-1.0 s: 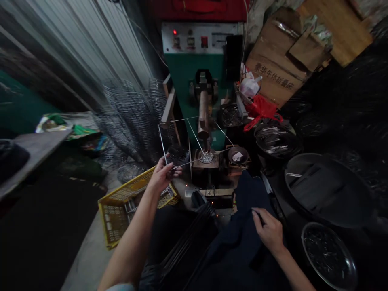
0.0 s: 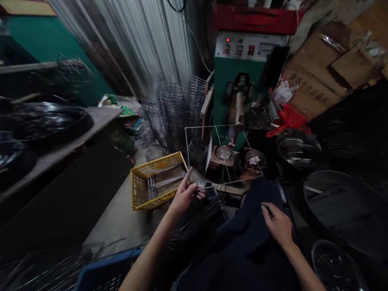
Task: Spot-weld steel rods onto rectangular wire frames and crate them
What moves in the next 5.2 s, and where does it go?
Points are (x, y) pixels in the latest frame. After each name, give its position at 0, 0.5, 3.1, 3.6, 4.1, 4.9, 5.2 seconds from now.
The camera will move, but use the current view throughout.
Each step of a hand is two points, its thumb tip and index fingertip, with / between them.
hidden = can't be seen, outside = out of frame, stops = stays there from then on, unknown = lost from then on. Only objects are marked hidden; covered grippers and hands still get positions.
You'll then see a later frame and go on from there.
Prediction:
rectangular wire frame with crossbar: (222, 155) (230, 182) hidden hidden (242, 184) (226, 160) (226, 155)
short metal pin: hidden hidden hidden hidden (306, 238) (231, 157) (229, 154)
left hand: (197, 184)/(190, 171) (196, 215)/(191, 197) unknown
right hand: (263, 208)/(262, 204) (271, 197)/(264, 194) (343, 266)/(346, 262) (349, 276)/(352, 273) (307, 239)/(302, 239) (233, 155)/(233, 160) (231, 153)/(232, 157)

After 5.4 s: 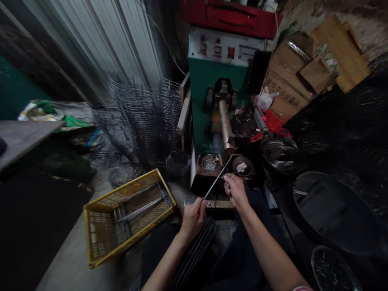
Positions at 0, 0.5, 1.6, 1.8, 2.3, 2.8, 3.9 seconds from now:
rectangular wire frame with crossbar: (217, 179) (217, 176) (217, 176) (221, 172) (221, 171) (223, 185) hidden
short metal pin: (222, 178) (223, 174) (223, 170) (226, 170) (227, 165) hidden hidden
left hand: (205, 202)/(207, 207) (207, 198)/(209, 203) (206, 193)/(205, 201) (207, 190)/(207, 198) (207, 180)/(206, 187) (206, 196)/(201, 201) (117, 246)/(116, 254)
right hand: (224, 176)/(225, 178) (225, 172)/(227, 175) (225, 170)/(227, 174) (227, 169)/(229, 173) (228, 164)/(230, 169) (226, 213)/(229, 217) (213, 244)/(213, 246)

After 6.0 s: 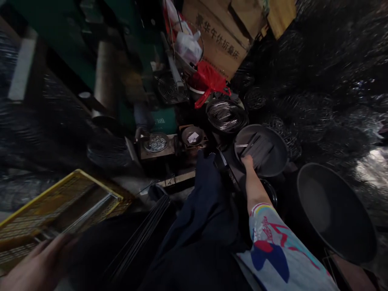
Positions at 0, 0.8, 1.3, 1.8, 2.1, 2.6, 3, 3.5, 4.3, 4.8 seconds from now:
rectangular wire frame: hidden hidden (174, 237) (178, 231) (171, 222) (168, 218) (165, 215) (160, 217) (147, 213) (152, 215)
straight steel rod: hidden hidden (234, 157) (210, 169) (201, 154) (178, 194) (161, 195) (144, 206) (146, 204) (148, 200)
right hand: (242, 157)/(245, 158) (247, 155)/(247, 151) (235, 153)/(238, 146) (210, 186)/(213, 172) (201, 182)/(202, 165) (191, 237)/(179, 222) (177, 249)/(165, 231) (164, 264)/(149, 247) (170, 270)/(149, 255) (172, 267)/(154, 249)

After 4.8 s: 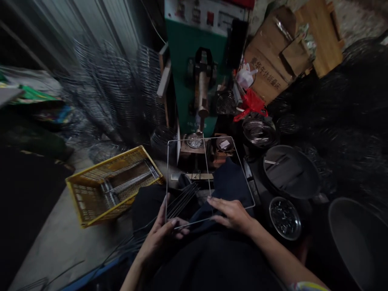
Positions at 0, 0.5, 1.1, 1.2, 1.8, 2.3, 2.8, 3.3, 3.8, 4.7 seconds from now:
rectangular wire frame: (207, 179) (216, 184) (220, 196) (219, 194) (213, 183) (211, 180) (209, 175) (207, 170) stops
straight steel rod: (207, 168) (218, 176) (247, 156) (242, 159) (244, 174) (220, 174) (209, 171) (206, 166) stops
left hand: (179, 218)/(168, 198) (186, 195)/(180, 182) (186, 185)/(184, 186) (188, 200)/(188, 198) (181, 216)/(180, 200) (178, 215)/(175, 196) (176, 212)/(172, 194) (174, 207)/(170, 191) stops
right hand: (213, 220)/(207, 200) (220, 218)/(217, 202) (245, 187)/(244, 174) (241, 190)/(238, 176) (238, 208)/(236, 192) (223, 214)/(219, 195) (217, 216)/(209, 199) (216, 211)/(207, 194) (216, 210)/(207, 192) (217, 207)/(207, 194)

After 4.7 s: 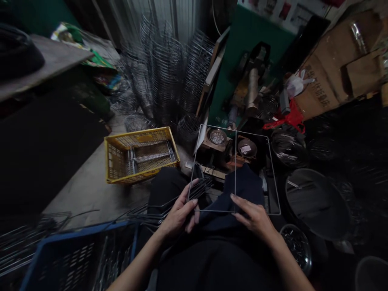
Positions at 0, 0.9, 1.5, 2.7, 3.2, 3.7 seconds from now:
rectangular wire frame: (235, 171) (236, 168) (234, 171) (233, 111) stops
straight steel rod: (235, 168) (237, 167) (236, 166) (233, 108) stops
left hand: (197, 198)/(196, 181) (202, 200)/(199, 180) (202, 196)/(194, 180) (210, 126)/(204, 117) stops
right hand: (236, 214)/(231, 197) (236, 214)/(232, 195) (237, 214)/(233, 193) (239, 133)/(240, 124) (239, 131)/(240, 124) (263, 125)/(261, 126)

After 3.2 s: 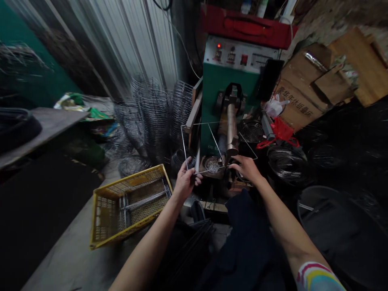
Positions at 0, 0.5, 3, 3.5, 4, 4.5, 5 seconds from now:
rectangular wire frame: (216, 146) (218, 147) (239, 197) (232, 187) (224, 177) (223, 175) (219, 176)
short metal pin: hidden hidden hidden (239, 191) (227, 178) (226, 175) (226, 169)
left hand: (196, 169)/(191, 158) (195, 170)/(190, 159) (226, 204)/(222, 209) (219, 200)/(217, 208) (212, 194)/(210, 203) (212, 190)/(210, 199) (211, 187)/(210, 196)
right hand: (230, 166)/(229, 158) (253, 154)/(252, 154) (355, 290)/(348, 285) (241, 188)/(241, 195) (229, 177)/(229, 183) (227, 173)/(228, 180) (227, 170)/(227, 176)

